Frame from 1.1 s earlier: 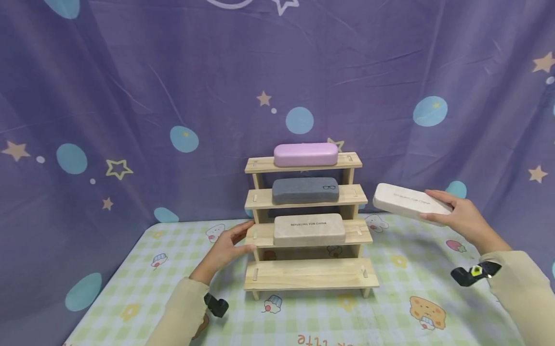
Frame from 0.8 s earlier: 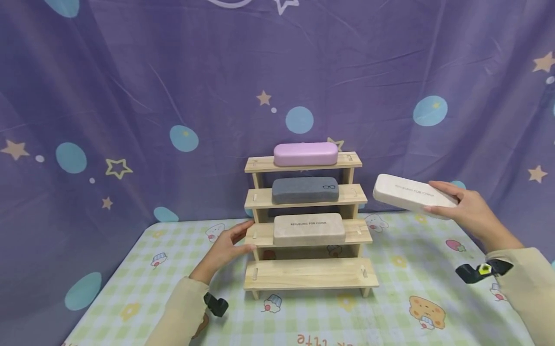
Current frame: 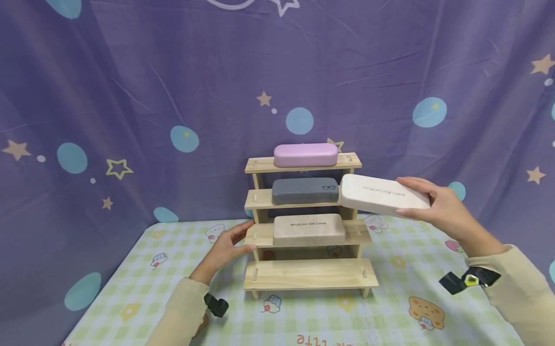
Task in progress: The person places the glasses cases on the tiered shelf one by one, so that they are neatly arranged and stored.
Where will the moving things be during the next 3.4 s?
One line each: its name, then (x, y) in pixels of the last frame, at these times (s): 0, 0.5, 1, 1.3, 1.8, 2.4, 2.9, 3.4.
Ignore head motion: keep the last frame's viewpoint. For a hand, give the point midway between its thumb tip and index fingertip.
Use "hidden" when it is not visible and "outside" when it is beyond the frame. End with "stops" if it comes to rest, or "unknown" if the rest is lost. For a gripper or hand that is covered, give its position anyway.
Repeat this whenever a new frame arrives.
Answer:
white glasses case: (384, 196) (363, 215) (342, 236) (331, 249) (317, 266) (313, 270) stops
right hand: (391, 194) (369, 212) (348, 233) (338, 245) (322, 261) (317, 265) stops

